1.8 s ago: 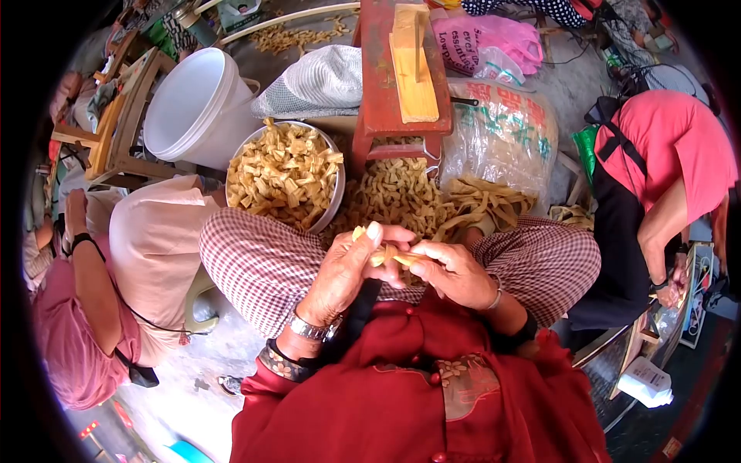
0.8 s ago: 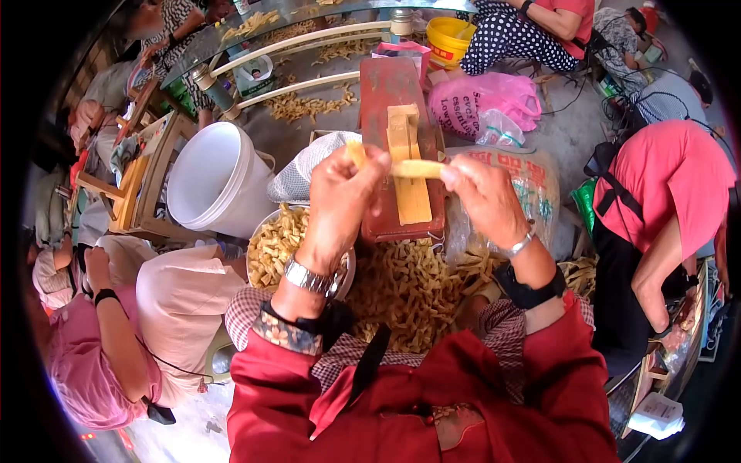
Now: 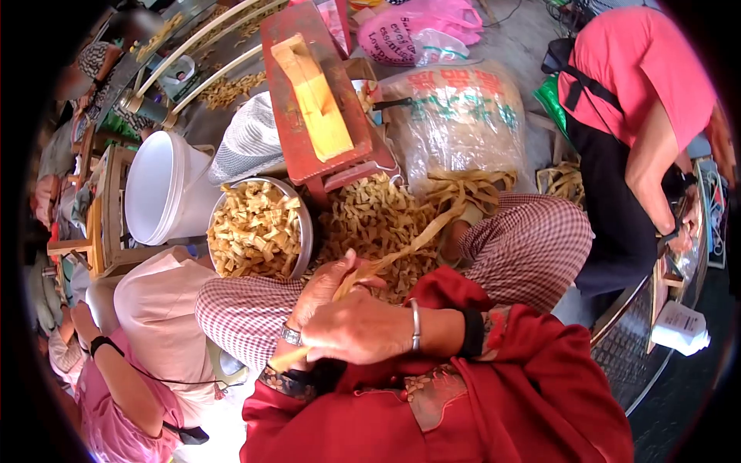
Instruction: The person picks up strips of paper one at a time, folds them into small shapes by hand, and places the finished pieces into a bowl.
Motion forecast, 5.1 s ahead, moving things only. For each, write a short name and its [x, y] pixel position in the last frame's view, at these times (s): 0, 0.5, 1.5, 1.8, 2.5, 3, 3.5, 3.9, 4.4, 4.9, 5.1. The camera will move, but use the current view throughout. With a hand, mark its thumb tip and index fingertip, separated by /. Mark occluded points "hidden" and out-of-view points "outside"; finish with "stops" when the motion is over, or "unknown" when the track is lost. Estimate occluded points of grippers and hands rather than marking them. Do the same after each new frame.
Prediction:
long pale yellow strip: [353, 281] [341, 295] [356, 319] [351, 330] [332, 304] [344, 278] [333, 226] [310, 80] [329, 241] [315, 314] [355, 278]
left hand: [348, 249]/[367, 266] [334, 296]/[343, 298] [353, 305]/[354, 272] [323, 294]/[367, 290] [269, 285]/[312, 295] [313, 267]/[337, 269] [290, 221]/[295, 219] [276, 78]/[284, 82] [321, 214]/[314, 209] [340, 235]/[351, 241] [336, 264]/[338, 280]
right hand: [313, 360]/[323, 344] [340, 278]/[345, 275] [352, 290]/[351, 267] [366, 278]/[362, 272] [366, 303]/[380, 310] [378, 284]/[396, 283] [373, 229]/[388, 230] [357, 71]/[362, 67] [344, 235]/[361, 232] [331, 316]/[335, 309] [358, 247]/[348, 240]

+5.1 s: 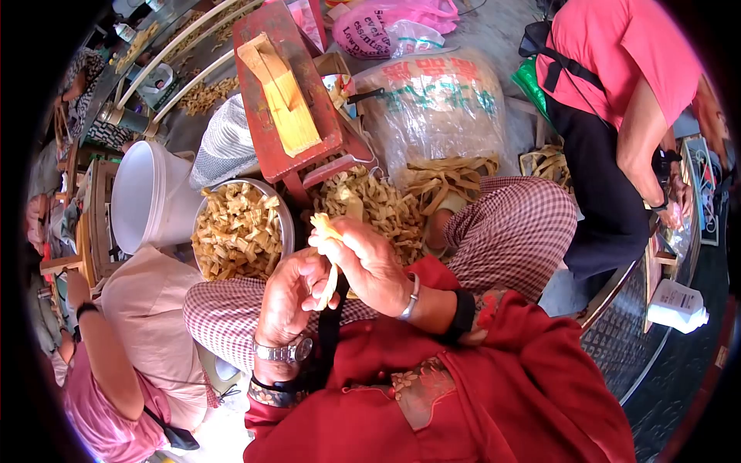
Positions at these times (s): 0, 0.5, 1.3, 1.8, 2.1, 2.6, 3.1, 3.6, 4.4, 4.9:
long pale yellow strip: [330, 272] [313, 287] [316, 302] [330, 299] [340, 274] [325, 261] [302, 226] [285, 86] [340, 266] [339, 274]
left hand: [311, 259]/[314, 275] [321, 290]/[306, 286] [298, 302]/[311, 271] [307, 282]/[329, 254] [261, 280]/[300, 273] [291, 257]/[312, 254] [267, 220]/[275, 222] [254, 88]/[261, 93] [328, 234]/[350, 240] [327, 275]/[337, 276]
right hand: [330, 240]/[321, 234] [316, 272]/[328, 287] [328, 277]/[332, 280] [332, 270]/[324, 252] [381, 246]/[382, 246] [362, 264]/[363, 258] [336, 219]/[352, 219] [326, 75]/[325, 74] [323, 325]/[321, 316] [336, 250]/[342, 250]

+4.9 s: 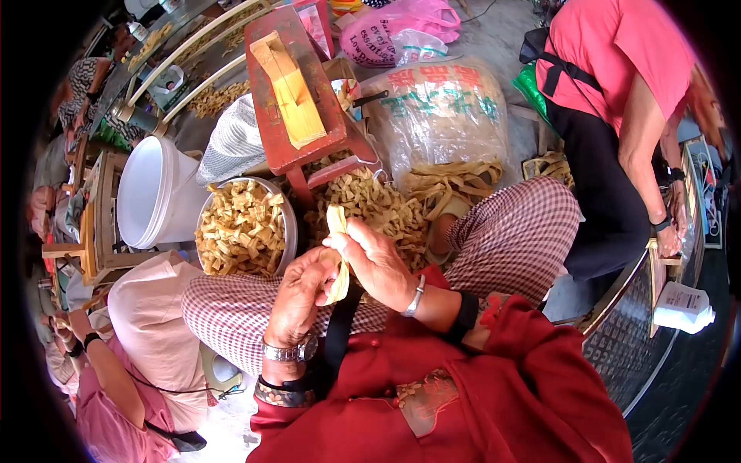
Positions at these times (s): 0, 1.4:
long pale yellow strip: [339, 264] [342, 294]
left hand: [328, 265]/[337, 266] [311, 275]/[342, 251]
right hand: [338, 239]/[344, 241] [341, 261]/[333, 253]

